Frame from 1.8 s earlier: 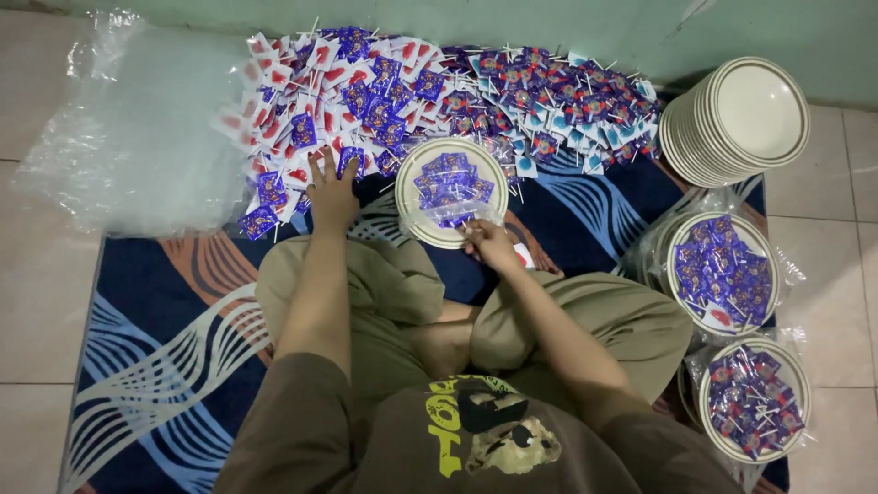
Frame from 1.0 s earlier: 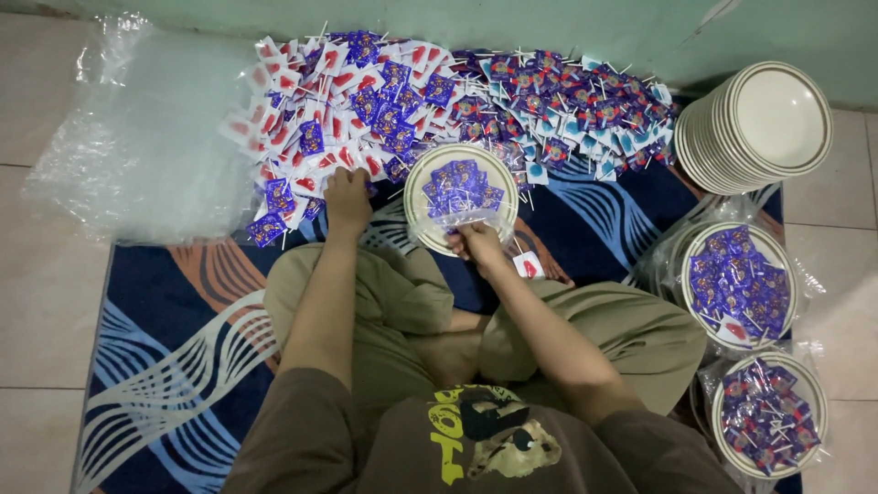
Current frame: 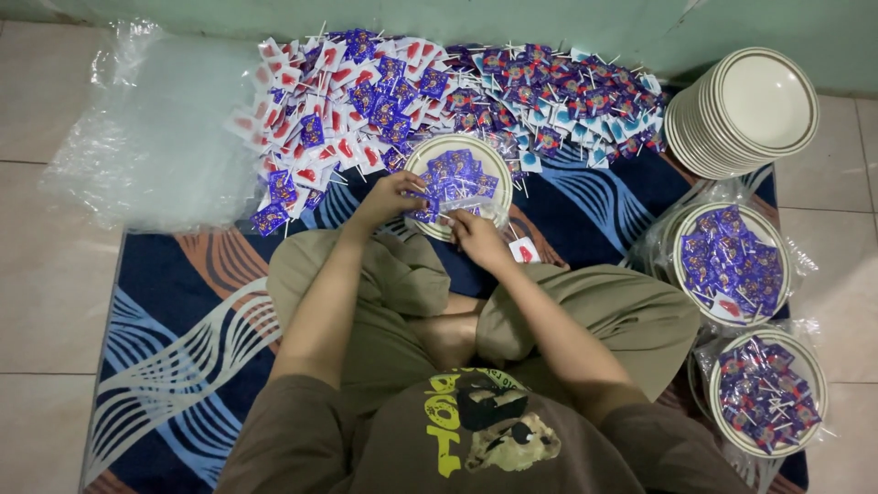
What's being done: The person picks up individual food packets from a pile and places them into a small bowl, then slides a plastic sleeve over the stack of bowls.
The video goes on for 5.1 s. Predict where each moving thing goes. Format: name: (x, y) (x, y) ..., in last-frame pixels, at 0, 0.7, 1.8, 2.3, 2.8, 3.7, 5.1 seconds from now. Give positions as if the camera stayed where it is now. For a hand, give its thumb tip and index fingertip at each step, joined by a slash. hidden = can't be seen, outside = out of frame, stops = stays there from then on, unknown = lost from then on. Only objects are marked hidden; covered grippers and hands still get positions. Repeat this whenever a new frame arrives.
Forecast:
purple wrapped lollipop: (424, 209) (471, 213) hidden hidden hidden hidden hidden
purple and white wrapped lollipop: hidden hidden (368, 200) (379, 173) (429, 206) (460, 220) hidden
left hand: (427, 206)/(427, 184) (367, 185)/(364, 163) (358, 197)/(351, 184) (373, 176)/(368, 171) (420, 199)/(418, 195) (389, 202)/(379, 164) (429, 215)/(426, 201)
right hand: (449, 222)/(442, 220) (482, 236)/(474, 232) (476, 225)/(470, 225) (480, 216)/(474, 215) (456, 213)/(452, 206) (452, 224)/(451, 221) (457, 232)/(451, 227)

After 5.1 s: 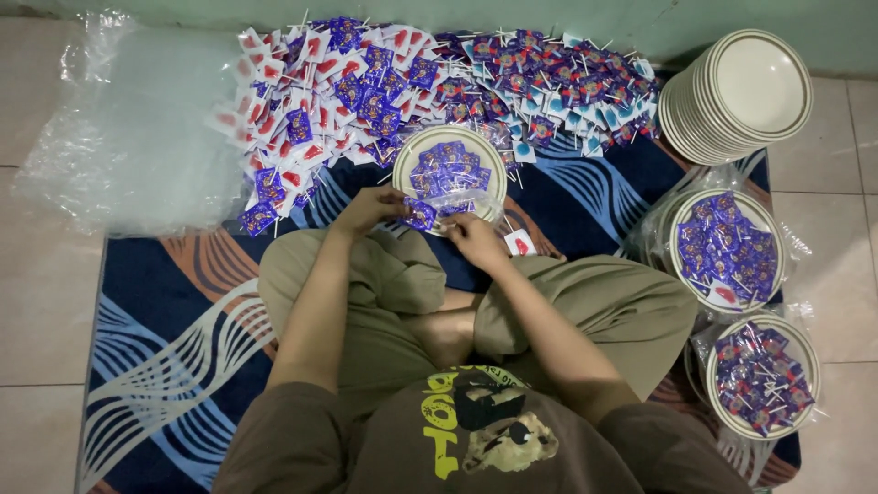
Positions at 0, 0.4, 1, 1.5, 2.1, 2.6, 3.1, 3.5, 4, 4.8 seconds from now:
purple wrapped lollipop: (420, 214) (448, 220) (456, 213) hidden hidden hidden hidden hidden hidden hidden
purple wrapped lollipop: (386, 122) (386, 122) (386, 122) (384, 120) (415, 173) (425, 206) (441, 204) (443, 193) hidden hidden
purple wrapped lollipop: hidden hidden hidden hidden (381, 114) (381, 114) (381, 114) (381, 114) (380, 119) (409, 190)
left hand: (416, 212)/(414, 198) (384, 185)/(387, 178) (361, 145)/(361, 131) (373, 144)/(378, 124) (394, 179)/(404, 168) (398, 188)/(409, 172) (376, 161)/(379, 156) (374, 146)/(370, 141) (388, 139)/(386, 147) (406, 197)/(403, 186)
right hand: (446, 228)/(440, 223) (468, 235)/(469, 236) (450, 220)/(451, 218) (446, 225)/(442, 221) (466, 223)/(460, 220) (448, 235)/(444, 230) (451, 229)/(447, 227) (431, 211)/(429, 218) (432, 220)/(432, 229) (453, 207)/(448, 211)

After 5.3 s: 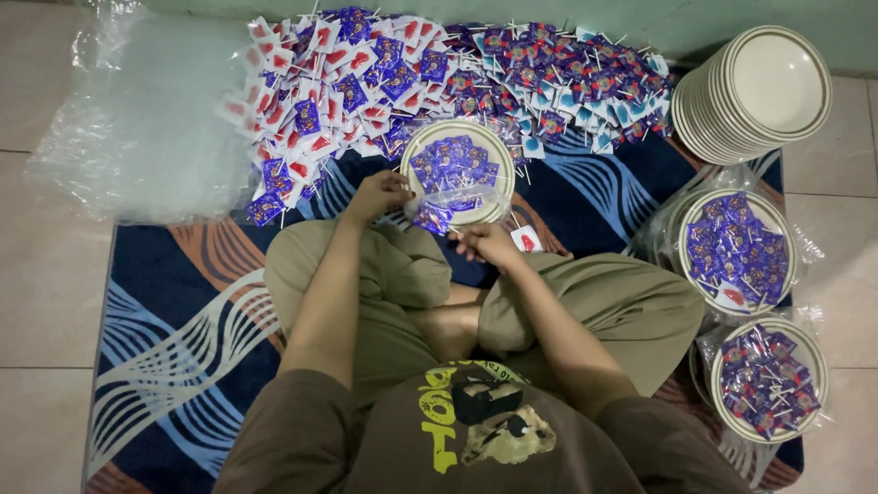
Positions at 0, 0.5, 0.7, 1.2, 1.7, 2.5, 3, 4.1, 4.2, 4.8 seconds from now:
purple wrapped lollipop: (434, 218) (464, 201) (460, 197) hidden hidden hidden hidden hidden hidden hidden
purple wrapped lollipop: (351, 92) (351, 92) (351, 92) (351, 92) (370, 101) (467, 202) (462, 202) hidden hidden hidden
left hand: (416, 197)/(410, 183) (396, 182)/(397, 176) (392, 176)/(394, 173) (373, 158)/(370, 136) (376, 144)/(377, 151) (420, 195)/(427, 207) (401, 185)/(401, 187) (400, 175)/(400, 167) (393, 165)/(391, 153) (399, 128)/(403, 101)
right hand: (461, 236)/(454, 233) (479, 217)/(469, 214) (470, 204)/(464, 202) (464, 206)/(458, 212) (465, 225)/(459, 229) (478, 203)/(476, 208) (468, 211)/(476, 198) (461, 205)/(471, 202) (459, 207)/(472, 202) (461, 216)/(467, 213)

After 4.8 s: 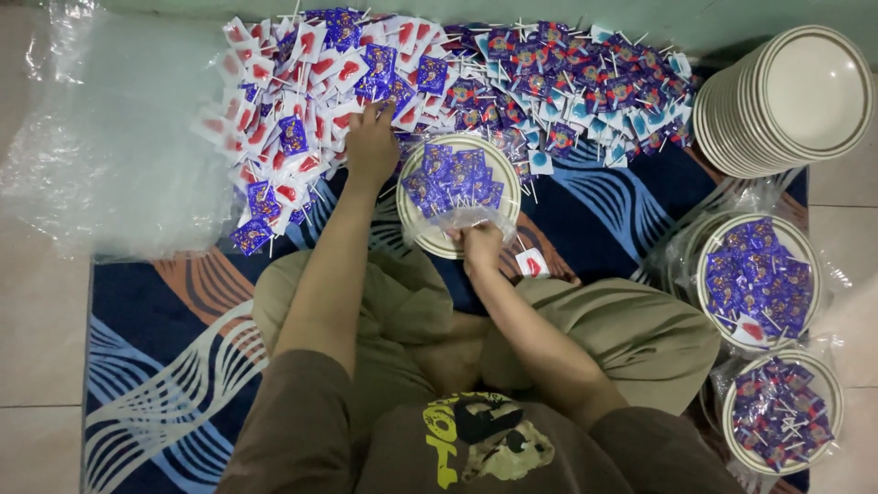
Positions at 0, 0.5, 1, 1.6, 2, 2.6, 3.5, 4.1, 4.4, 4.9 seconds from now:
purple wrapped lollipop: (398, 93) (397, 129) (395, 143) (417, 239) (457, 246) (468, 221) (470, 221) (470, 220) hidden hidden
left hand: (388, 136)/(392, 107) (394, 131)/(397, 121) (402, 160)/(391, 145) (424, 222)/(416, 207) (386, 190)/(390, 187) (374, 186)/(379, 183) (419, 214)/(414, 199) (420, 235)/(419, 223) (423, 239)/(423, 222) (333, 174)/(313, 135)
right hand: (456, 229)/(463, 227) (462, 230)/(462, 232) (466, 236)/(459, 229) (433, 248)/(426, 247) (480, 257)/(476, 257) (475, 238)/(473, 227) (474, 229)/(471, 223) (483, 215)/(485, 214) (478, 218)/(491, 220) (483, 234)/(483, 225)

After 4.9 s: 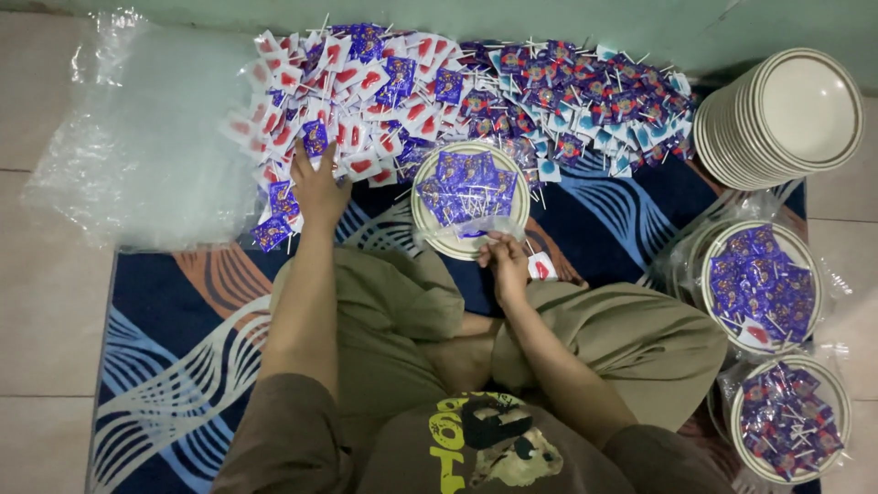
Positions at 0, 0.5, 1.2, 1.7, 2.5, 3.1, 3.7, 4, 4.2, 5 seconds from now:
purple wrapped lollipop: (314, 137) (350, 149) (426, 227) (467, 240) (476, 219) hidden hidden hidden hidden hidden
purple wrapped lollipop: (391, 92) (391, 92) (391, 92) (391, 92) (391, 92) (391, 92) (391, 92) (387, 92) (388, 90) (484, 215)
left hand: (350, 182)/(333, 146) (356, 160)/(356, 143) (415, 219)/(425, 210) (398, 202)/(400, 188) (391, 181)/(395, 174) (394, 116)/(391, 122) (391, 111)/(385, 113) (388, 115)/(384, 117) (387, 112)/(387, 118) (448, 232)/(439, 228)
right hand: (492, 242)/(492, 233) (488, 243)/(483, 236) (450, 236)/(448, 238) (488, 256)/(488, 253) (469, 226)/(467, 237) (483, 238)/(478, 251) (486, 236)/(479, 242) (483, 237)/(476, 243) (485, 237)/(477, 242) (468, 220)/(467, 235)

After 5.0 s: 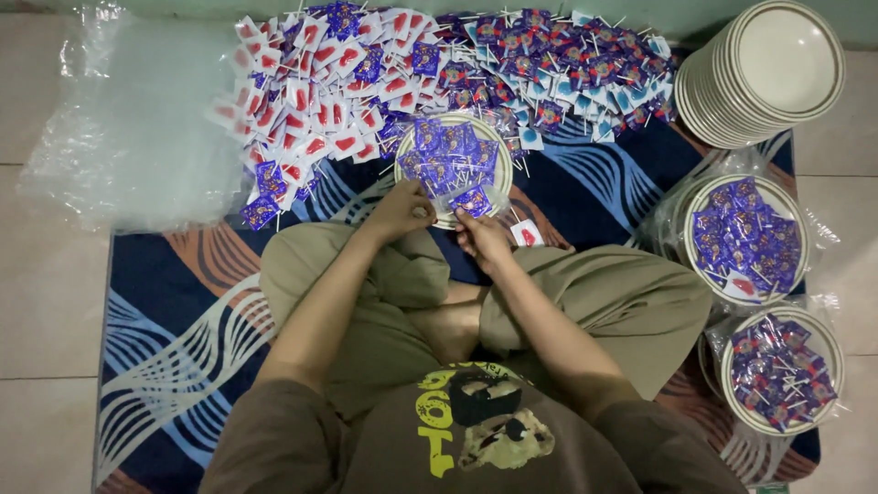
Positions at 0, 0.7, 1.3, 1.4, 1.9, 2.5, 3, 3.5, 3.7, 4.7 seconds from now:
purple wrapped lollipop: (369, 65) (369, 65) (369, 65) (369, 65) (369, 65) (381, 85) (467, 189) (469, 220) (476, 226) (481, 197)
left hand: (436, 220)/(427, 217) (420, 199)/(419, 194) (423, 205)/(416, 193) (421, 203)/(415, 193) (382, 140)/(372, 114) (372, 117)/(377, 113) (442, 199)/(439, 183) (445, 228)/(448, 219) (447, 215)/(446, 211) (417, 163)/(416, 157)
right hand: (456, 208)/(456, 224) (470, 215)/(464, 222) (464, 194)/(458, 206) (462, 201)/(458, 209) (474, 226)/(465, 223) (477, 226)/(467, 223) (479, 213)/(475, 211) (484, 219)/(481, 216) (485, 224)/(492, 219) (474, 234)/(477, 212)

